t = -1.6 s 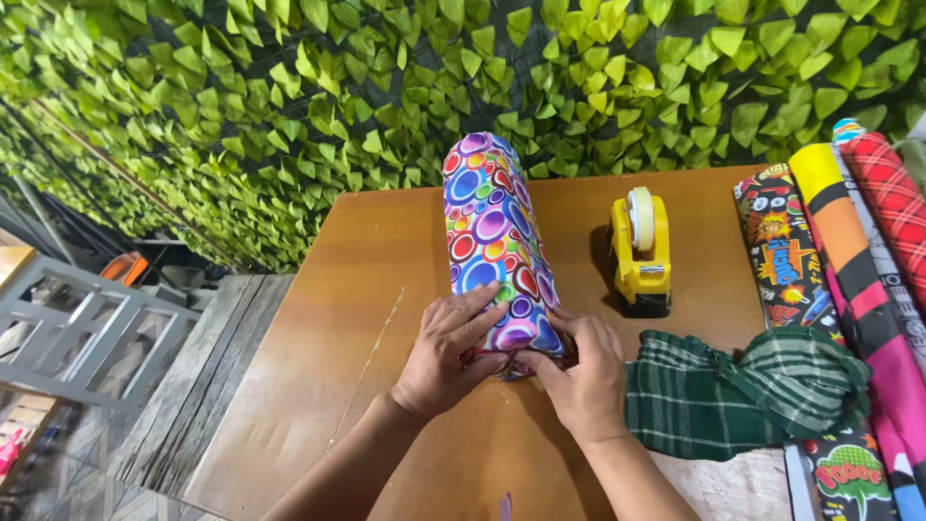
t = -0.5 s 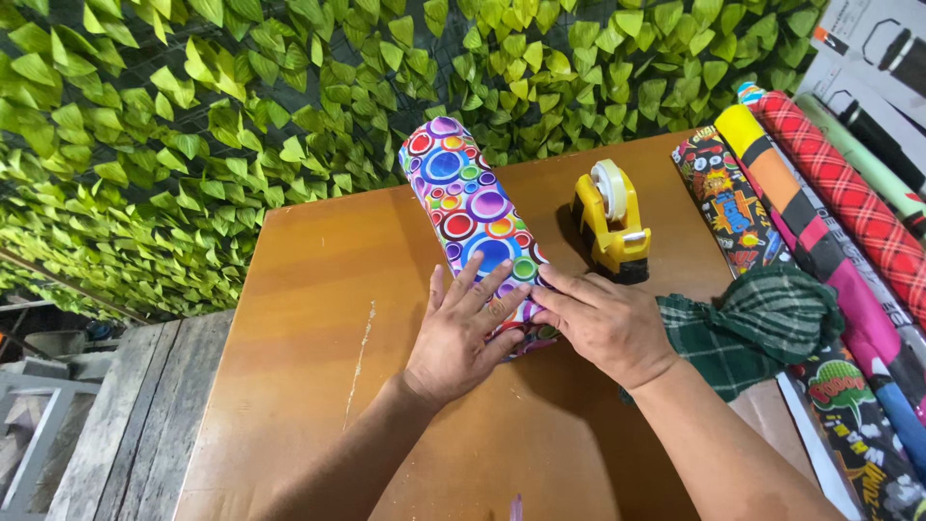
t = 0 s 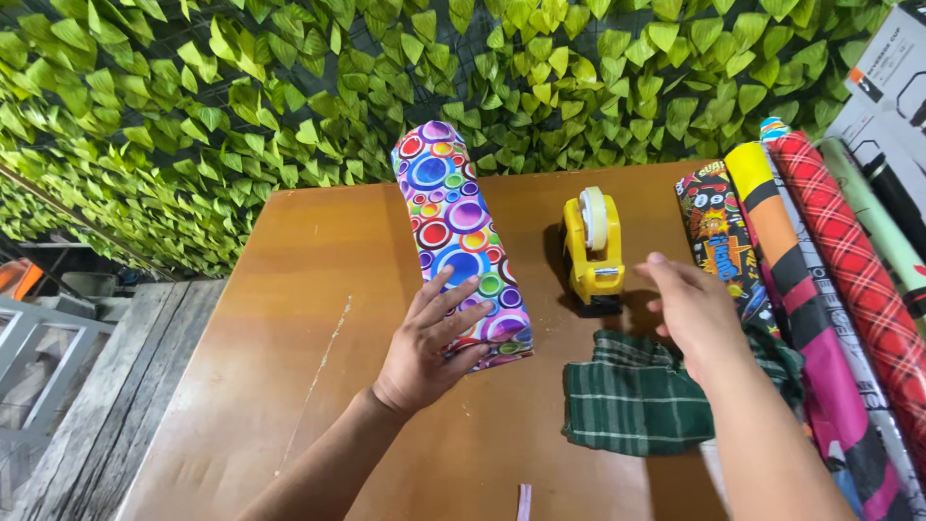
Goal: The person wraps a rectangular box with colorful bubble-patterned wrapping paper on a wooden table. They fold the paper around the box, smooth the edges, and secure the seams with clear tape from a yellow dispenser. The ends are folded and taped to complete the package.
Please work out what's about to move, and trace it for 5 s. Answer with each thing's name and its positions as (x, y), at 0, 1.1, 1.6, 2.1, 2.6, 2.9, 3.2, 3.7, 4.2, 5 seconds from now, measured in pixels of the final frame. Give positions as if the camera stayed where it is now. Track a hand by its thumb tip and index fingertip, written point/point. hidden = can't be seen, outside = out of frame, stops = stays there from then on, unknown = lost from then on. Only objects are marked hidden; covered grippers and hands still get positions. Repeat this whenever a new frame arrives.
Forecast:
box wrapped in colorful bubble-patterned paper: (460, 246) (463, 242) (465, 242) (461, 236) (479, 249) (480, 249) (479, 249) (484, 240) (491, 254) (496, 257)
left hand: (483, 351)/(489, 308) (485, 347)/(491, 305) (484, 348)/(491, 306) (460, 295)/(450, 243) (491, 294)/(485, 235) (498, 295)/(496, 235) (500, 297)/(499, 235) (509, 304)/(510, 244) (503, 308)/(505, 252) (502, 312)/(504, 254)
right hand: (652, 260)/(638, 272) (613, 277)/(611, 287) (608, 288)/(618, 297) (587, 306)/(592, 301) (527, 301)/(527, 295) (531, 300)/(533, 292) (530, 298)/(537, 291) (530, 301)/(559, 308) (533, 311)/(560, 254) (536, 317)/(565, 253)

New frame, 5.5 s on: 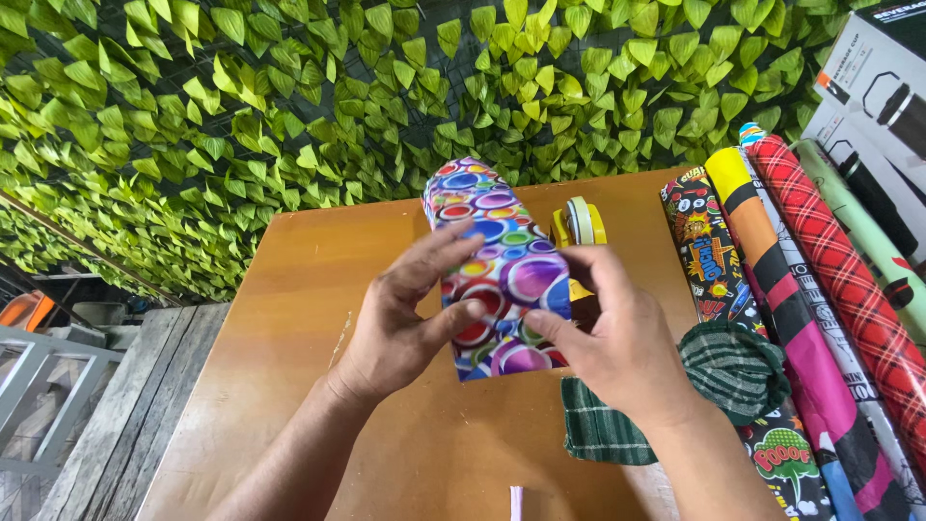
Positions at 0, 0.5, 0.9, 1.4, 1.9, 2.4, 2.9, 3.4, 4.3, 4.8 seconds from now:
box wrapped in colorful bubble-patterned paper: (495, 263) (483, 266) (481, 270) (451, 303) (451, 298) (456, 297) (438, 282) (408, 279) (395, 272) (415, 264)
left hand: (481, 312)/(480, 245) (480, 314)/(466, 238) (471, 369)/(454, 240) (456, 439)/(475, 331) (460, 416)/(470, 342) (463, 402)/(478, 319) (452, 379)/(449, 303) (447, 367)/(431, 306) (470, 340)/(457, 290) (474, 343)/(449, 286)
right hand: (524, 312)/(553, 251) (512, 312)/(537, 245) (530, 303)/(542, 237) (521, 328)/(513, 259) (508, 315)/(514, 250) (514, 309)/(521, 245) (530, 305)/(529, 254) (598, 272)/(599, 281) (600, 292)/(594, 302) (600, 309)/(608, 320)

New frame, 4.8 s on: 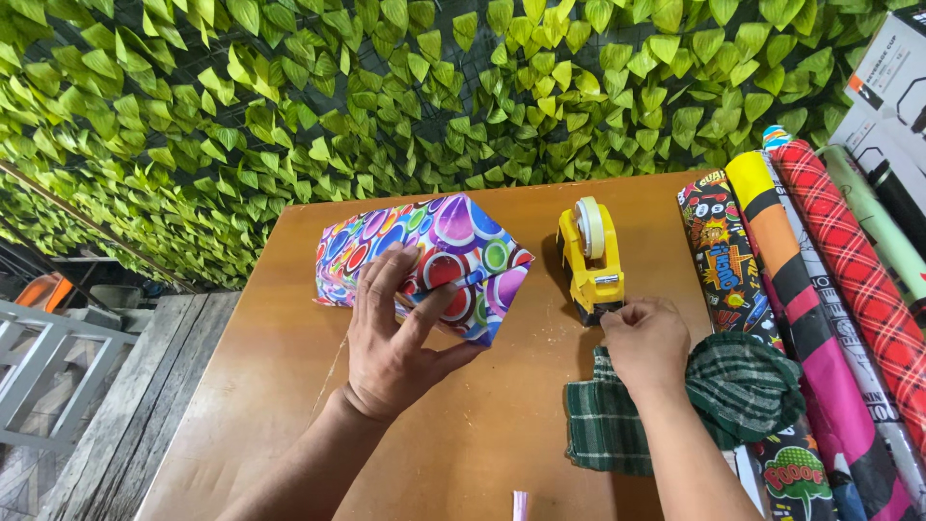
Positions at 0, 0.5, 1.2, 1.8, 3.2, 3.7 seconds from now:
box wrapped in colorful bubble-patterned paper: (420, 262) (443, 265) (449, 268) stops
left hand: (478, 343)/(453, 285) (481, 355)/(449, 299) (496, 363)/(456, 294) (496, 361)/(458, 295) (509, 374)/(470, 315) (509, 377)/(471, 330)
right hand: (609, 310)/(617, 320) (504, 323)/(504, 325) (490, 324)/(479, 332) (489, 324)/(481, 327) (490, 305)/(494, 345) (491, 315)/(513, 376)

